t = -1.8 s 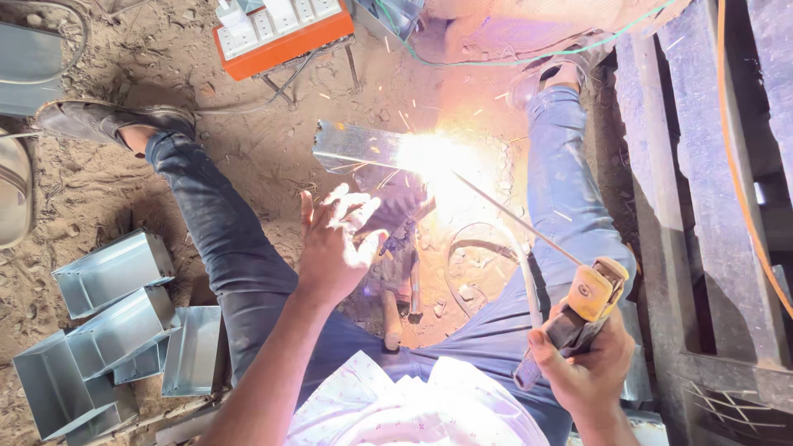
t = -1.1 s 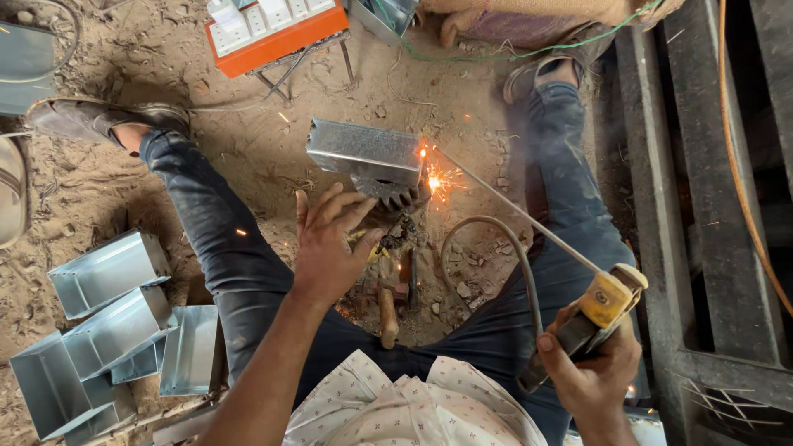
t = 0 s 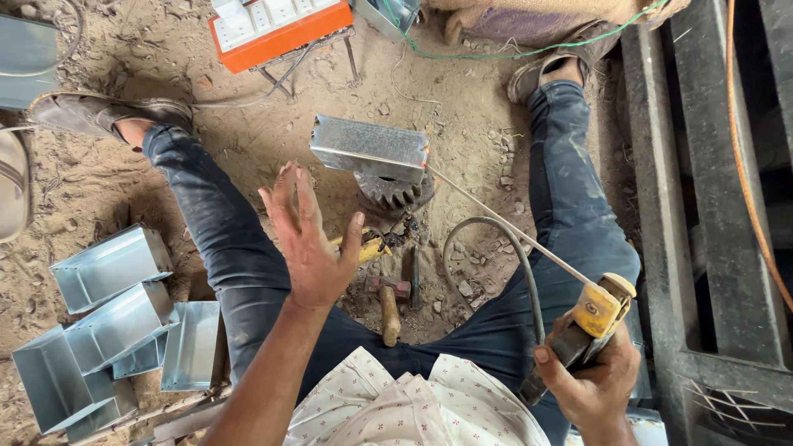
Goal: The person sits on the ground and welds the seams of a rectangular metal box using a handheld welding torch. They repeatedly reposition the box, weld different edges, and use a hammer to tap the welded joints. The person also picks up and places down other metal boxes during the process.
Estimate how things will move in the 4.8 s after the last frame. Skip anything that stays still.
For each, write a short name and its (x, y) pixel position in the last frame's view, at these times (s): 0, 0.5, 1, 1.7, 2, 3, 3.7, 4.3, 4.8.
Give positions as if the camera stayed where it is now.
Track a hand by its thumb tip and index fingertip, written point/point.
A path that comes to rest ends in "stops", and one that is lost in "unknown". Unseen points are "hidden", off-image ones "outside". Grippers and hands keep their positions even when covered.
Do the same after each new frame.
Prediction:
yellow and black welding electrode holder with rod: (590, 323) (588, 323) (601, 325) (593, 267) (592, 284) (579, 319) (584, 261) (576, 256) (576, 253)
rectangular galvanized metal box: (369, 147) (369, 147) (369, 147) (369, 147) (369, 147) (369, 147) (369, 147) (369, 156) (360, 168)
left hand: (360, 215)/(301, 171) (358, 214)/(302, 168) (304, 199)/(215, 171) (329, 228)/(286, 164) (355, 228)/(328, 165) (326, 240)/(294, 186) (327, 248)/(299, 192) (361, 165)/(386, 119) (366, 209)/(352, 167)
right hand: (538, 347)/(568, 324) (537, 347)/(560, 330) (546, 340)/(576, 321) (581, 271)/(578, 258) (565, 297)/(573, 279) (532, 342)/(559, 320) (579, 276)/(566, 252) (577, 265)/(560, 247) (580, 261)/(561, 243)

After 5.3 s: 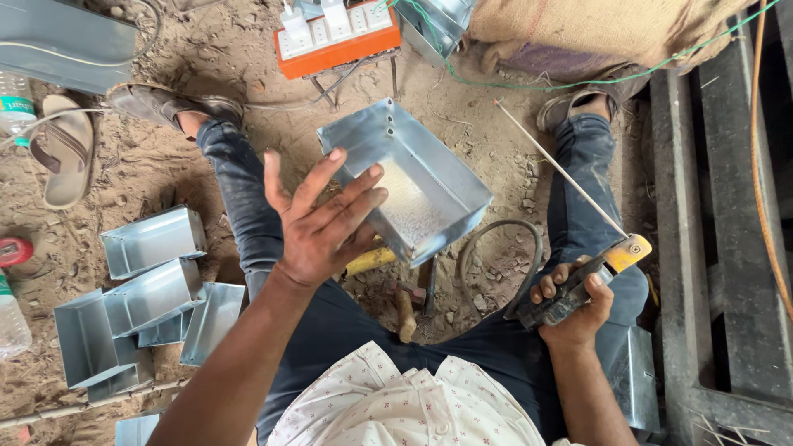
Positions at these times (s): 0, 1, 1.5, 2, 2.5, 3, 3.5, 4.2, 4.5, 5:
yellow and black welding electrode holder with rod: (592, 273) (586, 265) (585, 263) (592, 270) (583, 274) (584, 282) (574, 252) (559, 243) stops
rectangular galvanized metal box: (404, 181) (408, 174) (425, 161) (416, 162) stops
left hand: (377, 215)/(383, 194) (393, 185)/(389, 187) (415, 174)/(395, 155) (405, 192)/(417, 182) outside (294, 215)/(242, 182) (341, 219)/(318, 194) (344, 221)/(328, 197) (342, 221)/(329, 199) (339, 221)/(332, 204)
right hand: (594, 279)/(579, 264) (588, 270)/(574, 255) (588, 268)/(572, 253) (592, 279)/(576, 267) (557, 270)/(542, 264) (586, 285)/(573, 272) (584, 244)/(569, 241) (569, 232)/(550, 232) (579, 230)/(552, 230) (566, 233)/(548, 227)

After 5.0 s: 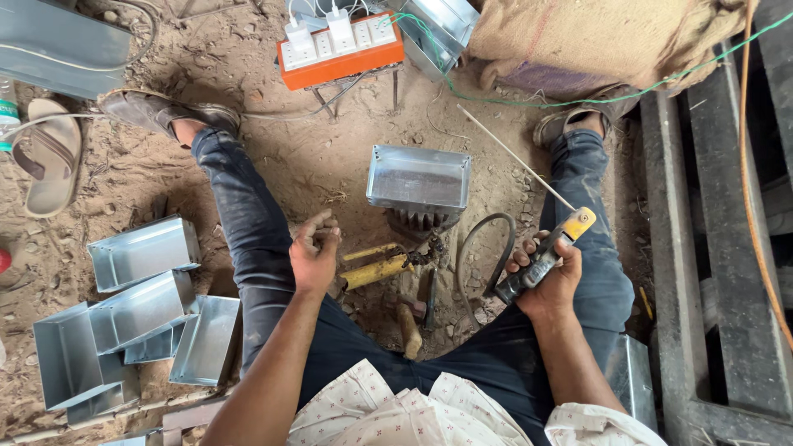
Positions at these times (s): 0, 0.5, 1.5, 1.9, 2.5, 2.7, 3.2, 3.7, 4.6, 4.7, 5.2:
yellow and black welding electrode holder with rod: (550, 250) (545, 247) (564, 248) (559, 248) (555, 244) (551, 242) (547, 238) (544, 236) (551, 229) (543, 232) (537, 230)
left hand: (335, 231)/(329, 213) (336, 228)/(332, 213) (334, 229)/(331, 215) (335, 227)/(333, 214) (332, 230)/(332, 217) (331, 230)/(331, 218) (329, 228)/(328, 217) (328, 225)/(328, 215) (395, 232)/(402, 205) (404, 239)/(410, 200) (402, 195)/(412, 191)
right hand: (561, 242)/(542, 237) (551, 248)/(538, 234) (574, 250)/(553, 233) (568, 249)/(549, 235) (560, 244)/(544, 229) (557, 241)/(541, 228) (562, 231)/(538, 222) (562, 228)/(535, 218) (565, 222)/(538, 219) (561, 222)/(533, 216) (559, 217)/(530, 213)

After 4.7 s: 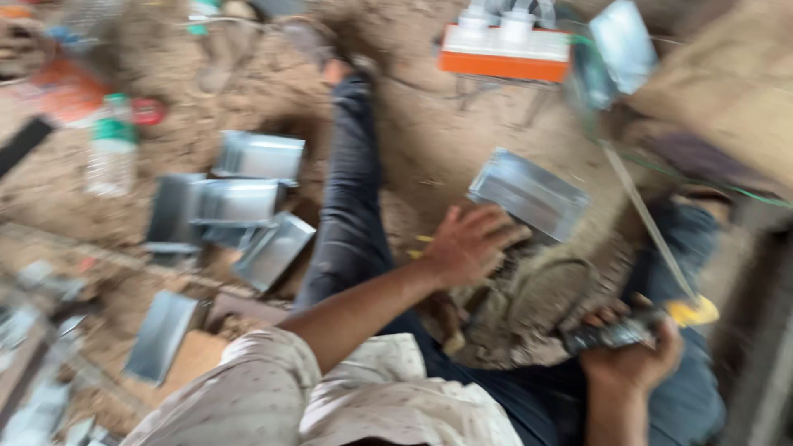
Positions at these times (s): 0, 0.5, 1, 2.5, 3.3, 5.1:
yellow and black welding electrode holder with rod: (644, 326) (640, 321) (646, 330) (644, 338) (651, 348) hidden
rectangular galvanized metal box: (528, 196) (534, 199) (533, 201) (207, 172) (218, 187) (218, 187)
rectangular galvanized metal box: (622, 45) (622, 45) (622, 45) (622, 45) (622, 45) (670, 24)
left hand: (497, 261)/(522, 229) (512, 219)/(523, 220) (508, 206)/(517, 207) (224, 182)/(213, 177) (309, 233)/(296, 212) (673, 36)/(661, 40)
right hand: (673, 327)/(639, 304) (675, 322)/(639, 300) (693, 336)/(640, 314) (693, 353)/(644, 328) (705, 359)/(645, 332) unknown

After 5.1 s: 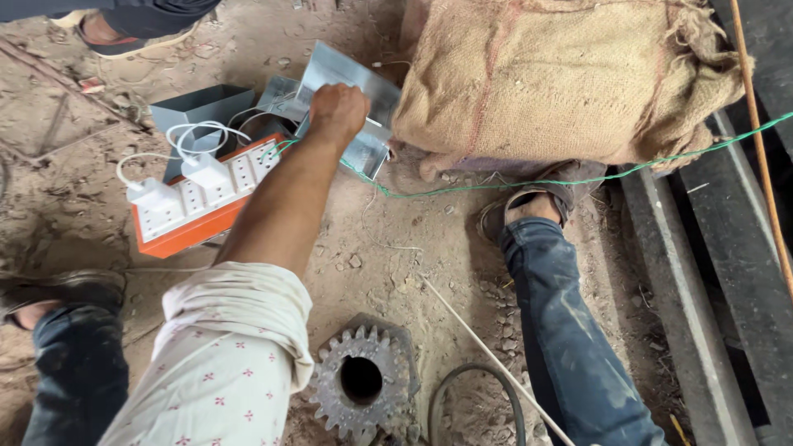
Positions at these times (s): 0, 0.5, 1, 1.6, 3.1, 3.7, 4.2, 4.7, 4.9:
rectangular galvanized metal box: (349, 94) (336, 119) (303, 387) (296, 396) (325, 366) stops
left hand: (354, 104)/(351, 110) (309, 149)/(315, 130) (303, 371)/(308, 357) (313, 433)/(324, 357) (312, 389)/(323, 338) stops

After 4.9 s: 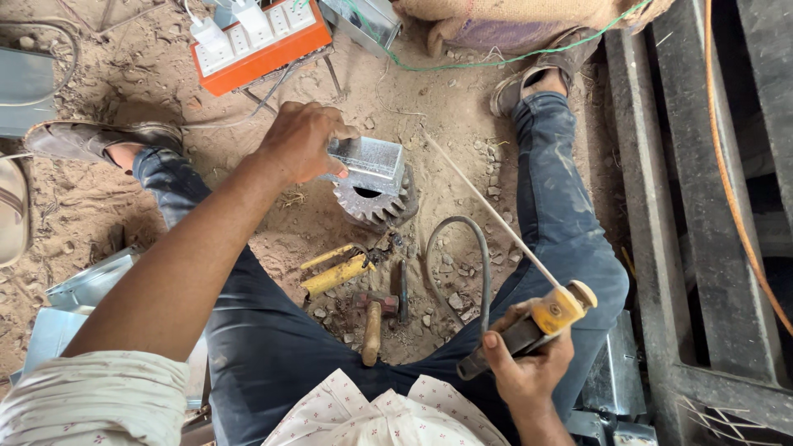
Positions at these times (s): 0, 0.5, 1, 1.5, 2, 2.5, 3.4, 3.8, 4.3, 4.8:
yellow and black welding electrode holder with rod: (535, 325) (529, 316) (525, 310) (544, 315) (529, 310) (529, 310) (530, 314) (531, 314) (549, 317) (538, 326)
right hand: (486, 329)/(517, 308) (486, 326)/(518, 306) (486, 322)/(516, 304) (497, 321)/(528, 302) (487, 319)/(516, 304) (486, 321)/(516, 303) (487, 323)/(516, 307) (488, 324)/(515, 307) (502, 324)/(533, 306) (493, 338)/(524, 317)

